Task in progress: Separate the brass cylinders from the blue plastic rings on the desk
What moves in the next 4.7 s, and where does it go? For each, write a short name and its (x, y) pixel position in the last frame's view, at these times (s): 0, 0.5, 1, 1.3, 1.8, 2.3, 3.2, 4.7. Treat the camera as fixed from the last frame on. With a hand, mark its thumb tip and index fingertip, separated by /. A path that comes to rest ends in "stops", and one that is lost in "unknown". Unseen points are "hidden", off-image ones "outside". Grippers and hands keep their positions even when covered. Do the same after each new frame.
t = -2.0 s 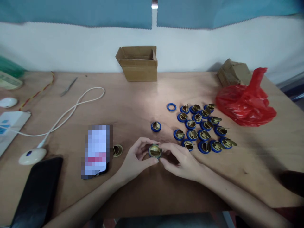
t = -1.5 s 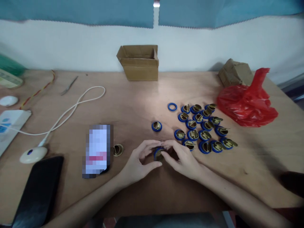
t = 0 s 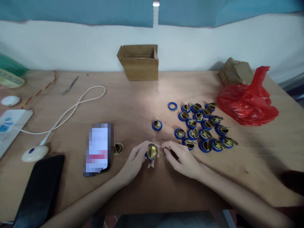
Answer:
brass cylinder with blue ring: (152, 152) (145, 152) (151, 147) (157, 146) (159, 141) stops
brass cylinder: (118, 149) (118, 149) (118, 149) (118, 149) hidden hidden (168, 153) (168, 154)
blue plastic ring: (172, 106) (172, 106) (172, 106) (172, 106) (172, 106) (171, 104) (168, 155) (168, 152)
left hand: (149, 142)/(157, 151) (143, 137)/(152, 151) (155, 151)/(156, 141) (153, 151)/(154, 134) (128, 146)/(126, 135) unknown
right hand: (166, 150)/(161, 151) (160, 164)/(159, 167) (161, 164)/(158, 166) (161, 163)/(158, 166) (169, 153)/(162, 151) (172, 107)/(169, 104) (170, 162)/(169, 150) (176, 155)/(168, 149)

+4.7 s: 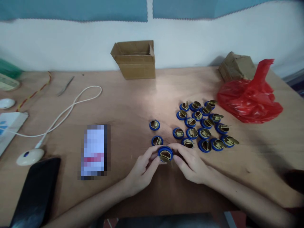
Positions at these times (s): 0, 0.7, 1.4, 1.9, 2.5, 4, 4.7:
left hand: (161, 157)/(166, 146) (161, 158)/(163, 160) (163, 162)/(164, 147) (163, 162)/(167, 147) (161, 158)/(167, 151) (162, 158)/(164, 157) (162, 159)/(163, 151)
right hand: (174, 156)/(166, 150) (171, 156)/(166, 158) (171, 155)/(165, 144) (171, 157)/(166, 147) (172, 154)/(165, 149) (169, 157)/(168, 157) (168, 159)/(168, 158)

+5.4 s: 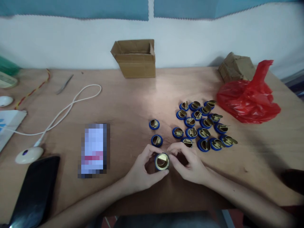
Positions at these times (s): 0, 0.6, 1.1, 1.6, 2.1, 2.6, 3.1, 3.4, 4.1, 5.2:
brass cylinder: (162, 161) (162, 159) (161, 157) (160, 155) (146, 148) (147, 145) (141, 151) (145, 153) (146, 148) (144, 142)
blue plastic ring: (161, 161) (161, 159) (160, 158) (159, 155) (146, 148) (147, 147) (144, 149) (146, 149) (147, 146) (146, 142)
left hand: (167, 170)/(162, 156) (168, 170)/(164, 153) (166, 168)/(162, 152) (162, 164)/(161, 149) (155, 152)/(147, 143) (155, 149)/(149, 130) (152, 148)/(146, 137) (154, 149)/(151, 147) (152, 147)/(142, 141) (147, 146)/(146, 136)

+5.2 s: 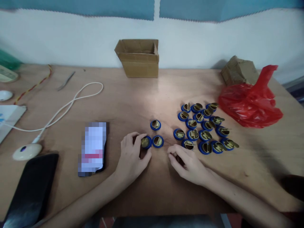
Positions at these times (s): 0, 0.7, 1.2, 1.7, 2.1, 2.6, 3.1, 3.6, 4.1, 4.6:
left hand: (147, 146)/(147, 136) (148, 146)/(147, 135) (147, 145)/(148, 139) (144, 141)/(145, 138) (148, 145)/(150, 139) (152, 145)/(148, 139) (151, 145)/(149, 137) (148, 147)/(153, 142) (148, 146)/(153, 146) (151, 147)/(154, 146)
right hand: (171, 156)/(170, 159) (171, 156)/(170, 159) (171, 156)/(170, 160) (171, 156)/(170, 160) (171, 157)/(169, 160) (171, 156)/(169, 160) (169, 158)/(160, 143) (164, 157)/(157, 139) (165, 158)/(158, 147) (166, 157)/(159, 146)

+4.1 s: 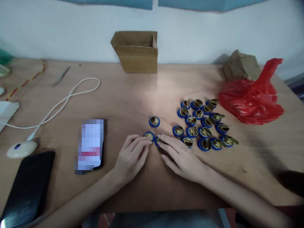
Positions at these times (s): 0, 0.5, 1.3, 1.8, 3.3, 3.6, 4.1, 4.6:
brass cylinder: (149, 137) (149, 138) (150, 144) stops
blue plastic ring: (149, 137) (150, 138) (152, 142) (153, 142) (149, 145) stops
left hand: (147, 143)/(152, 143) (149, 145)/(153, 143) (153, 147)/(151, 141) stops

